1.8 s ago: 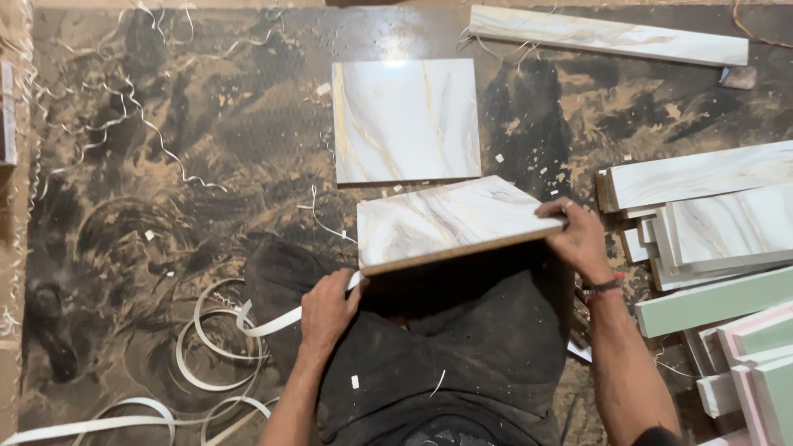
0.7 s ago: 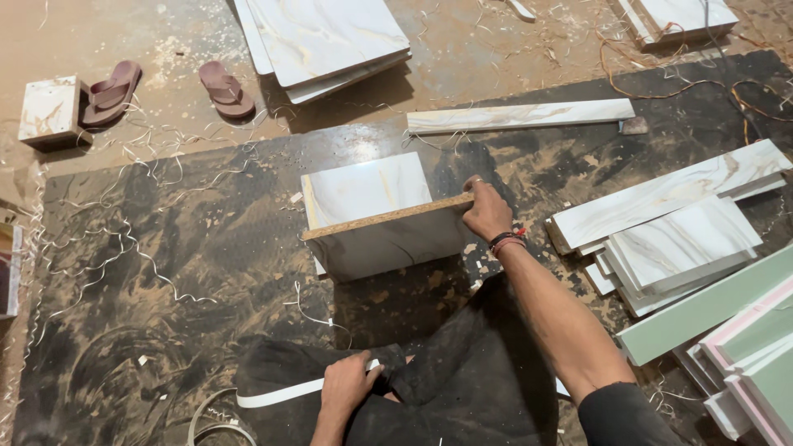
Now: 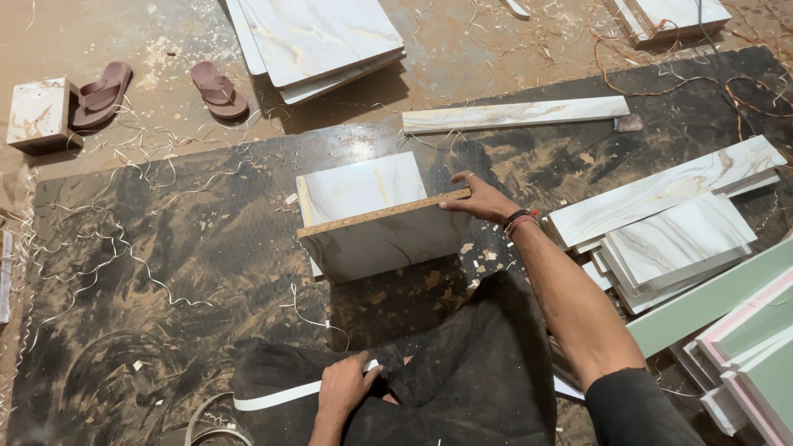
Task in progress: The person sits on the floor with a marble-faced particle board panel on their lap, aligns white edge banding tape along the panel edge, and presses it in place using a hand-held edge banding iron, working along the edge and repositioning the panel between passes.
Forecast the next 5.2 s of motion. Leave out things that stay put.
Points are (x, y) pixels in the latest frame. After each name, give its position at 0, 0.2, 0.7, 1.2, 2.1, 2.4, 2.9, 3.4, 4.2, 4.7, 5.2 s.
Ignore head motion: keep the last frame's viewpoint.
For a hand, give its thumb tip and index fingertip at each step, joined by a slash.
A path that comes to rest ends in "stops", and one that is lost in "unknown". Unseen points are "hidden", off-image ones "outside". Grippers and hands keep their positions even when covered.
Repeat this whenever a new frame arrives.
right hand: (442, 207)/(454, 179) (442, 203)/(455, 179) (441, 199)/(453, 181) (442, 194)/(454, 182) (444, 191)/(455, 183) (443, 195)/(450, 182) (406, 234)/(396, 204) (409, 238)/(394, 203) stops

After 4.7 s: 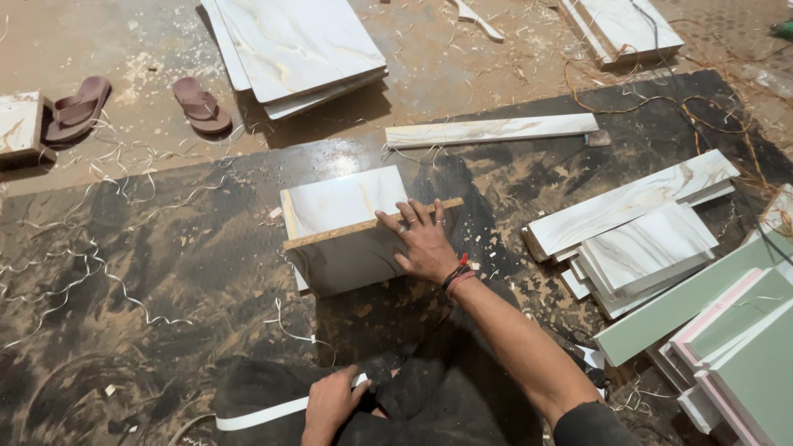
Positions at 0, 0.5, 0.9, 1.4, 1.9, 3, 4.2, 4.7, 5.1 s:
marble-faced particle board panel: (370, 253) (369, 253) (369, 253) (386, 272) (408, 260) (410, 275) (407, 267) (399, 269) (423, 266)
white edge banding tape: (266, 414) (266, 414) (267, 414) (264, 414) (242, 397) (323, 280) (384, 253) (360, 264) (366, 264)
left hand: (367, 382)/(354, 375) (367, 382)/(354, 378) (367, 381)/(354, 377) (365, 383)/(353, 380) (338, 319)/(329, 303) (413, 266)/(408, 249) (371, 277)/(357, 243) (453, 249)/(460, 243) (461, 246)/(462, 239)
right hand: (398, 255)/(379, 215) (396, 253)/(377, 216) (396, 253)/(378, 216) (327, 286)/(316, 279) (461, 243)/(462, 229) (415, 259)/(412, 242) (494, 236)/(491, 224) (534, 244)/(537, 225) (549, 370)/(559, 337)

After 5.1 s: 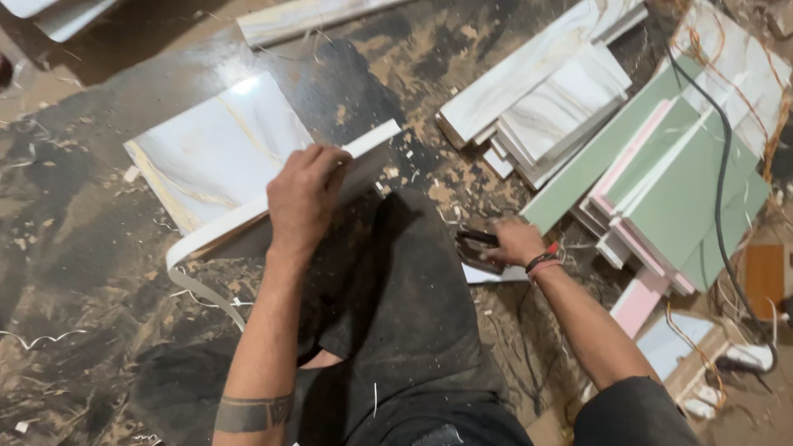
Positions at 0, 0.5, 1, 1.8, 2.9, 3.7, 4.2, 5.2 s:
marble-faced particle board panel: (304, 204) (313, 203) (298, 201) (269, 223) (253, 226) (245, 239) (252, 231) (218, 250)
white edge banding tape: (223, 225) (227, 226) (222, 218) (212, 224) (242, 206) (215, 223) (225, 215) (161, 237)
black-handled metal iron: (481, 245) (489, 248) (482, 245) (426, 118) (369, 125) (283, 178) (403, 116) (228, 191)
left hand: (345, 165)/(343, 156) (346, 162)/(344, 160) (348, 162)/(341, 161) (348, 165)/(338, 162) (233, 228)/(221, 210) (213, 236)/(199, 223) (209, 237)/(191, 226) (169, 245)/(148, 231)
right hand: (483, 257)/(489, 220) (535, 266)/(549, 252) (478, 233)/(486, 222) (425, 60)/(427, 75) (340, 76)/(351, 76) (221, 133)/(245, 124) (375, 61)/(388, 59) (154, 150)/(191, 140)

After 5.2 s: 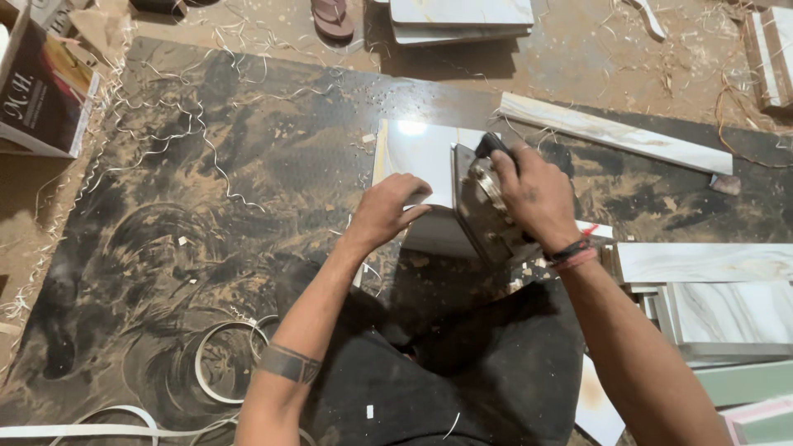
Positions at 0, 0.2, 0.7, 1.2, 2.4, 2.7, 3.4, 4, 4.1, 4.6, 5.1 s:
marble-faced particle board panel: (452, 233) (465, 233) (474, 231) (489, 233) (489, 234) (496, 234) (501, 229) (494, 232) (496, 231) (517, 232) (507, 236)
white edge banding tape: (428, 199) (419, 198) (398, 213) (405, 214) (449, 202) (468, 205) (475, 211) (467, 212) (466, 213) (490, 211) (482, 215)
black-handled metal iron: (492, 202) (465, 203) (451, 200) (450, 200) (567, 223) (659, 267) (595, 387) (593, 394) stops
small white board with scorch mark: (598, 404) (598, 404) (598, 404) (598, 404) (598, 404) (598, 404) (598, 404) (615, 402) (614, 404) (629, 399) (652, 392)
left hand: (427, 207)/(424, 191) (426, 210)/(420, 183) (408, 189)/(406, 186) (417, 197)/(416, 204) (414, 214)/(417, 192) (414, 212)/(419, 190) (421, 207)/(421, 195) (420, 207)/(418, 201) (421, 208)/(419, 201) (433, 212)/(429, 200) (482, 171)/(454, 161)
right hand: (498, 152)/(508, 159) (472, 152)/(483, 161) (455, 148)/(471, 152) (452, 153)/(467, 157) (585, 175)/(592, 194) (682, 225)/(677, 236) (585, 357)/(585, 356) (642, 371)/(638, 379) (651, 380)/(644, 385) (603, 255)/(625, 231) (548, 249)/(563, 223)

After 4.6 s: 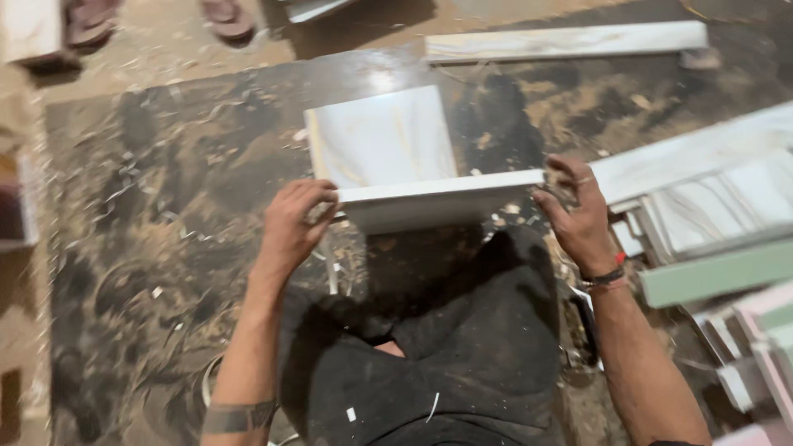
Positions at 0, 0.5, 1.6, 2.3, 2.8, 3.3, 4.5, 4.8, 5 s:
marble-faced particle board panel: (436, 203) (443, 203) (424, 218) (422, 211) (419, 212) (419, 212) (416, 211) (406, 210) (402, 207)
white edge banding tape: (403, 190) (410, 189) (383, 204) (397, 197) (398, 201) (394, 197) (391, 196) (376, 197) (361, 194)
left hand: (339, 210)/(332, 200) (389, 146)/(366, 142) (568, 240)/(549, 188) (373, 215)/(358, 171) (371, 214)/(358, 171) (369, 217)/(356, 178) (368, 216)/(355, 182) (373, 215)/(348, 191) (369, 214)/(341, 187)
right hand: (538, 198)/(556, 165) (491, 202)/(500, 171) (532, 198)/(505, 180) (486, 213)/(491, 186) (517, 185)/(510, 184) (520, 188)/(515, 195) (511, 103)/(512, 92) (381, 160)/(400, 158) (345, 161)/(369, 158)

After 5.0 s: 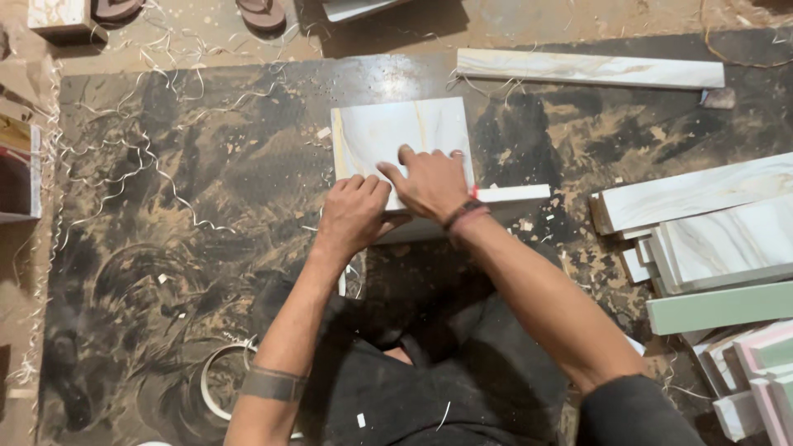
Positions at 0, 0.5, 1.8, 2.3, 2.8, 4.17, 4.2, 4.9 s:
marble-faced particle board panel: (436, 218) (442, 219) (442, 226) (468, 236) (460, 236) (470, 233) stops
white edge banding tape: (396, 202) (374, 211) (352, 217) (406, 226) (409, 224) (382, 229) (380, 231) (370, 230)
black-handled metal iron: (588, 359) (588, 359) (588, 359) (588, 359) (588, 359) (601, 340) (599, 334) (602, 225)
left hand: (404, 222)/(379, 194) (465, 237)/(451, 188) (270, 235)/(269, 222) (348, 237)/(343, 220) (347, 230)/(348, 212) (484, 227)/(480, 213) (484, 227)/(481, 213) (478, 226)/(475, 212)
right hand: (385, 168)/(405, 167) (499, 161)/(503, 173) (544, 215)/(539, 197) (566, 234)/(573, 214) (554, 237)/(555, 222) (599, 291)/(595, 307) (607, 286)/(600, 299) (608, 176)/(600, 181)

